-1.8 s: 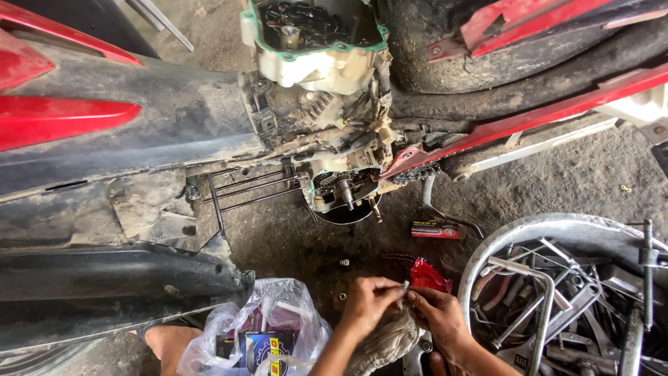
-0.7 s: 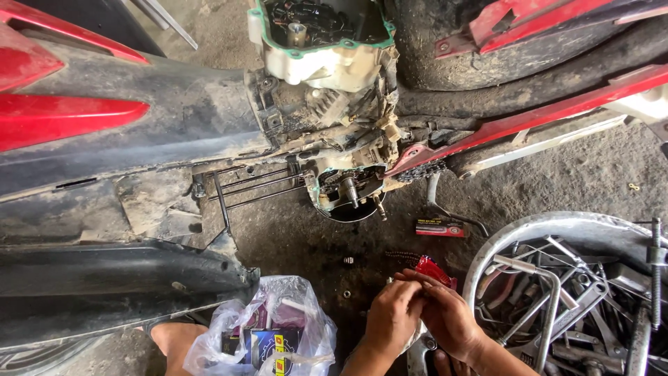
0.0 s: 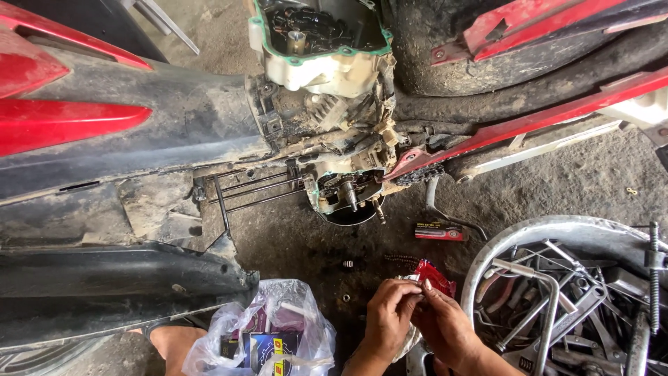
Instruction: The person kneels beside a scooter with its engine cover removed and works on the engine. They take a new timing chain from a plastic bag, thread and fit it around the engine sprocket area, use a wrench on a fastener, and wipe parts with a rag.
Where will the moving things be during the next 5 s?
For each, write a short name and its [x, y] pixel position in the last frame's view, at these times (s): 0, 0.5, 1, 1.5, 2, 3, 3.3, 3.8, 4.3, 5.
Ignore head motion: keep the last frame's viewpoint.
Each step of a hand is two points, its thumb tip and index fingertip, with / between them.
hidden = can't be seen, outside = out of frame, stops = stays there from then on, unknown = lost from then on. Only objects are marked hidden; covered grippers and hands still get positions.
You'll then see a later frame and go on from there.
dirty grey-white rag: [409, 338] [406, 337] [384, 341] [384, 341] [396, 334] [406, 318] [396, 327] [390, 320] [395, 318] [363, 302]
small metal plunger rod: hidden hidden [408, 282] [387, 296] [387, 296] hidden hidden hidden hidden [392, 223]
left hand: [419, 294]/[416, 288] [419, 296]/[416, 282] [404, 278]/[404, 263] [374, 287]/[373, 280] [382, 284]/[378, 277] [402, 322]/[397, 318] [384, 283]/[380, 277] [350, 269]/[371, 270] [396, 283]/[397, 292] [370, 245]/[361, 230]
right hand: [430, 287]/[415, 290] [430, 286]/[410, 284] [415, 268]/[399, 271] [394, 313]/[395, 306] [406, 287]/[409, 281] [423, 273]/[423, 280] [397, 296]/[398, 296] [402, 272]/[398, 278] [405, 270]/[410, 274] [402, 236]/[396, 239]

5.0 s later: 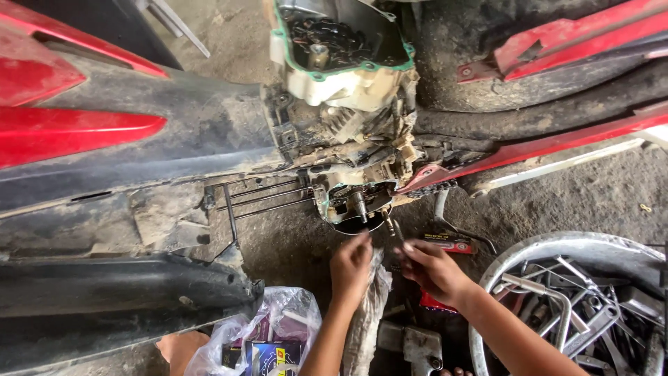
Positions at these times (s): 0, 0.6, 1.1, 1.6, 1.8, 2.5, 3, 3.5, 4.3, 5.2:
left hand: [375, 255]/[366, 239] [357, 223]/[354, 221] [364, 219]/[360, 223] [362, 217]/[359, 219] [360, 218]/[358, 220] [359, 221]/[354, 219] [364, 226]/[362, 225] stops
right hand: [409, 247]/[403, 249] [375, 233]/[371, 229] [366, 227]/[365, 226] [366, 228]/[364, 226] [366, 229]/[363, 228] [375, 222]/[377, 211] [373, 219]/[372, 213] [377, 226]/[374, 217] [373, 226]/[372, 225] [375, 230]/[372, 223]

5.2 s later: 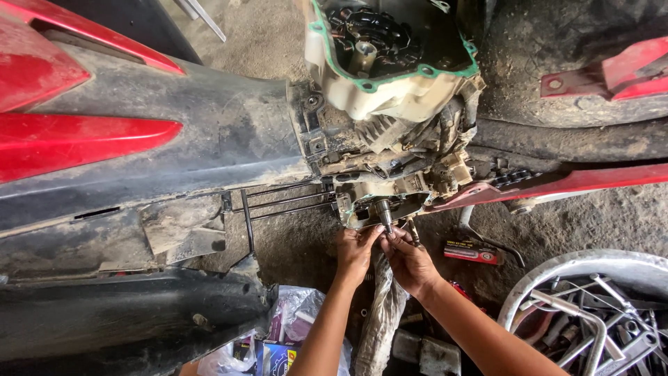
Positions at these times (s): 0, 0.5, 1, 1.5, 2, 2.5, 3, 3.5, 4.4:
left hand: [381, 228]/[381, 227] [384, 229]/[378, 219] [385, 225]/[377, 225] [384, 225]/[380, 218] [386, 227]/[382, 214] [384, 228]/[369, 212] [372, 230]/[363, 217] [372, 224]/[362, 210] [375, 234]/[364, 217]
right hand: [393, 236]/[390, 228] [393, 235]/[394, 228] [394, 230]/[396, 225] [394, 225]/[395, 220] [395, 222]/[393, 220] [399, 222]/[396, 222] [402, 220]/[400, 216] [402, 210]/[401, 208] [404, 215]/[403, 209]

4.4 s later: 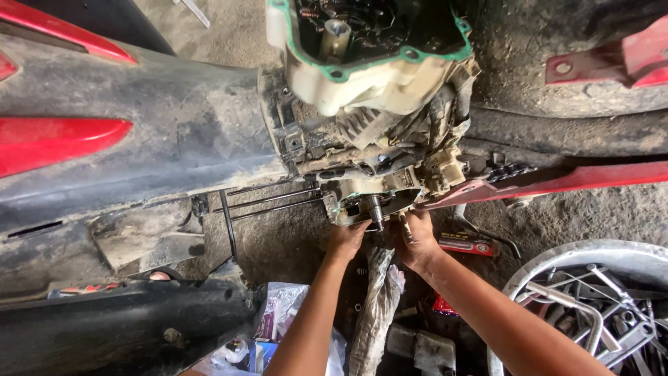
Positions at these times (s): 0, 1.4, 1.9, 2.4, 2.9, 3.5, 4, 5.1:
left hand: [370, 226]/[359, 208] [363, 218]/[350, 205] [363, 217]/[352, 207] [360, 222]/[348, 215] [362, 220]/[354, 210] [363, 220]/[355, 219] [366, 217]/[364, 212] [377, 265]/[374, 265]
right hand: [399, 207]/[398, 201] [394, 208]/[392, 200] [394, 208]/[389, 206] [392, 207]/[387, 203] [389, 210]/[387, 204] [394, 220]/[390, 213] [392, 260]/[386, 247] [390, 205]/[374, 212]

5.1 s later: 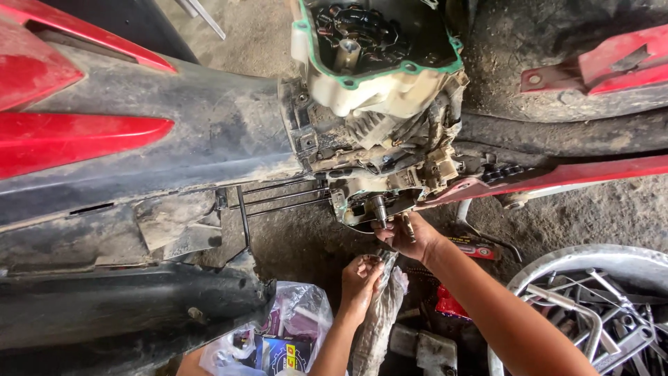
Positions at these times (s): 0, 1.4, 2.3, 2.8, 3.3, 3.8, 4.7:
dirty grey-white rag: [380, 315] [389, 370] [374, 363] outside [392, 364] [408, 344] [408, 344]
silver deep socket: hidden hidden [391, 323] [367, 321] [400, 280] hidden hidden
left hand: [383, 264]/[380, 264] [385, 351]/[387, 347] [350, 289]/[357, 287] [354, 306]/[376, 320] [396, 309]/[392, 301] [391, 284]/[387, 279] [375, 222]/[375, 218]
right hand: [395, 207]/[380, 214] [410, 306]/[412, 300] [403, 335]/[394, 337] [385, 347]/[386, 338] [396, 269]/[398, 265] [382, 219]/[385, 215] [397, 226]/[396, 211]

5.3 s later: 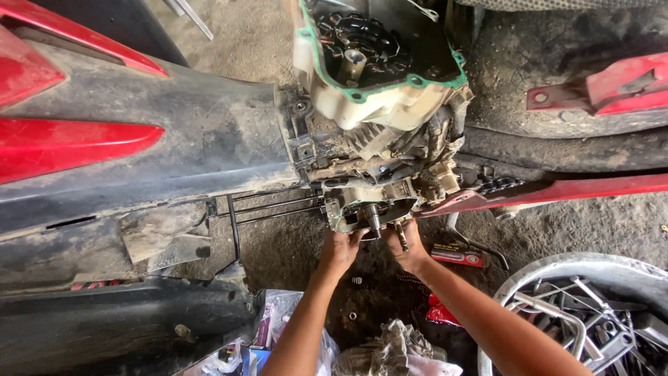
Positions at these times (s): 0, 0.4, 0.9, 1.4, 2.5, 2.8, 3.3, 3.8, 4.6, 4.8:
silver deep socket: hidden hidden hidden hidden hidden hidden [369, 260] [380, 291] [377, 299] [383, 304]
L-shaped socket wrench handle: [577, 343] [577, 343] [577, 343] [577, 343] [577, 343] [577, 343] [577, 343] [577, 343] [557, 369] outside
left hand: [365, 231]/[359, 221] [365, 232]/[362, 221] [370, 226]/[355, 210] [356, 228]/[350, 214] [366, 233]/[363, 230] [364, 253]/[361, 243] [375, 267]/[376, 260] [386, 296]/[388, 291] [384, 304]/[386, 299] [389, 305]/[391, 301]
right hand: [380, 228]/[380, 222] [381, 229]/[381, 222] [379, 226]/[379, 218] [379, 227]/[383, 217] [383, 233]/[389, 215] [369, 252]/[370, 239] unknown

